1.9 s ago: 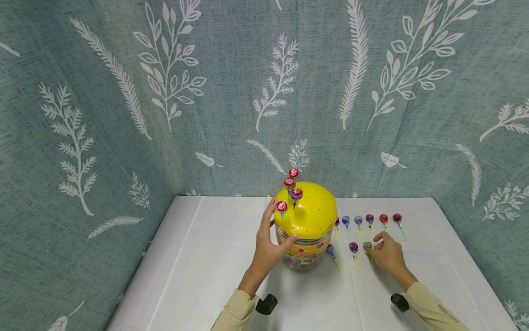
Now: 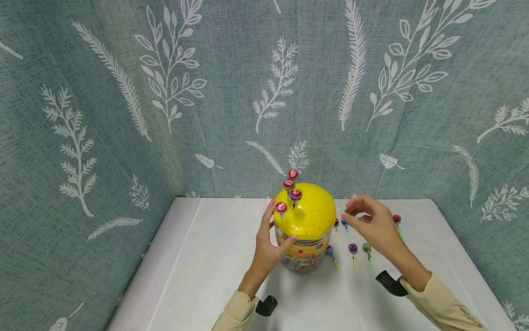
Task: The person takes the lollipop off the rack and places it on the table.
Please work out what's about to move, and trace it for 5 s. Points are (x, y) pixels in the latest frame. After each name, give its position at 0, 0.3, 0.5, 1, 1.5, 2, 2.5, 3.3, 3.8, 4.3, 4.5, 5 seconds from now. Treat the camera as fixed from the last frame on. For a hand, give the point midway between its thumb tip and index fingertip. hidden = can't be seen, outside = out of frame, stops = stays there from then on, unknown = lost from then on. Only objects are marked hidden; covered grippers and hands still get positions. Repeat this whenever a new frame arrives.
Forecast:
purple lollipop with red top: (296, 196) (296, 196) (296, 196) (296, 196) (296, 196) (294, 196) (296, 192) (330, 187) (345, 194) (355, 201) (359, 205) (366, 215)
right hand: (337, 211) (330, 210) (325, 210) (310, 204) (294, 200) (287, 199) (289, 194) (322, 191) (338, 197) (348, 205) (351, 207) (359, 218)

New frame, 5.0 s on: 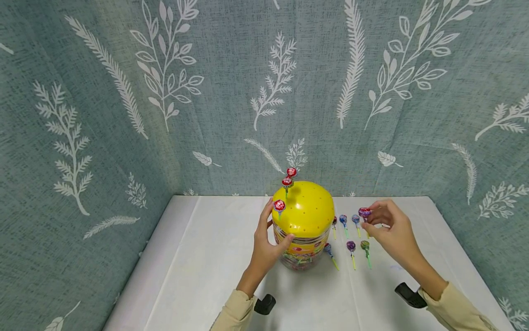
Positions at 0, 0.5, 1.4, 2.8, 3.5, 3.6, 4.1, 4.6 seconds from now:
purple lollipop with red top: (365, 213) (371, 222) (374, 236) (376, 245) stops
right hand: (357, 216) (364, 224) (367, 237) (374, 243) (368, 218) (366, 214) (353, 199) (336, 187)

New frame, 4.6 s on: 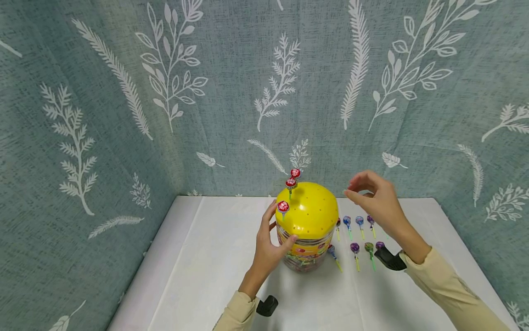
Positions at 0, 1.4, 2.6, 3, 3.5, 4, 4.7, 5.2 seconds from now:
blue lollipop with yellow stick: (295, 174) (295, 173) (324, 161) (341, 175) (359, 187) (370, 194) (390, 209) (393, 219)
right hand: (340, 188) (288, 177) (316, 165) (334, 178) (351, 190) (362, 197) (383, 211) (386, 222)

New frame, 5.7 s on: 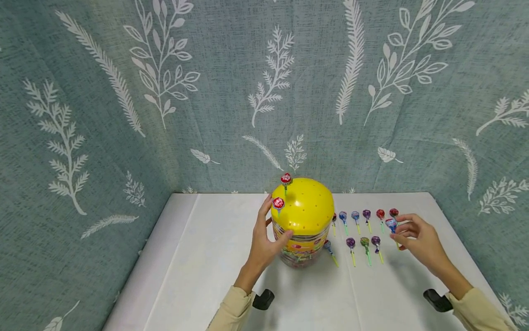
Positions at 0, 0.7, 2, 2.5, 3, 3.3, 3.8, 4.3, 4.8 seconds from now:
blue lollipop with yellow stick: (392, 224) (391, 239) (387, 242) stops
right hand: (385, 226) (385, 240) (383, 243) (378, 227) (363, 211) (354, 201) (333, 191) (309, 184) (283, 181)

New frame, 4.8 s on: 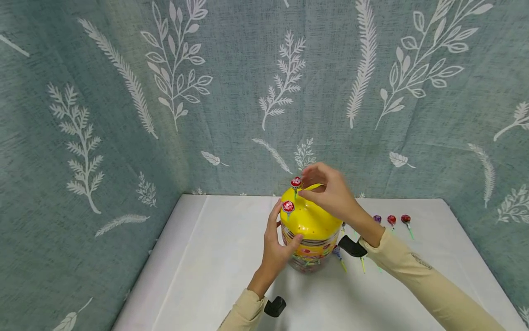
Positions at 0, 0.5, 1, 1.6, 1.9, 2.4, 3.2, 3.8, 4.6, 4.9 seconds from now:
green lollipop with red top: (296, 183) (294, 183) (303, 174) (332, 178) (345, 184) (366, 195) (404, 218) (414, 242) (412, 250) (412, 252)
right hand: (293, 184) (287, 184) (296, 177) (326, 181) (339, 187) (360, 198) (396, 220) (408, 244) (407, 239) (390, 222)

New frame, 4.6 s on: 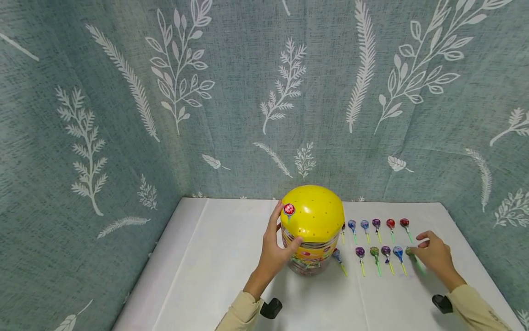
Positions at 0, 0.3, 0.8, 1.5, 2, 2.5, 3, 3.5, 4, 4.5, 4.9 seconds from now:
pale blue-pink lollipop with green stick: (289, 211) (289, 211) (289, 211) (289, 211) (287, 211) (288, 210) (299, 205) (312, 201) (340, 198) (362, 202) (374, 208)
right hand: (406, 243) (389, 225) (354, 207) (302, 206) (280, 211) (281, 209) (291, 201) (306, 203) (332, 200) (355, 204) (366, 209)

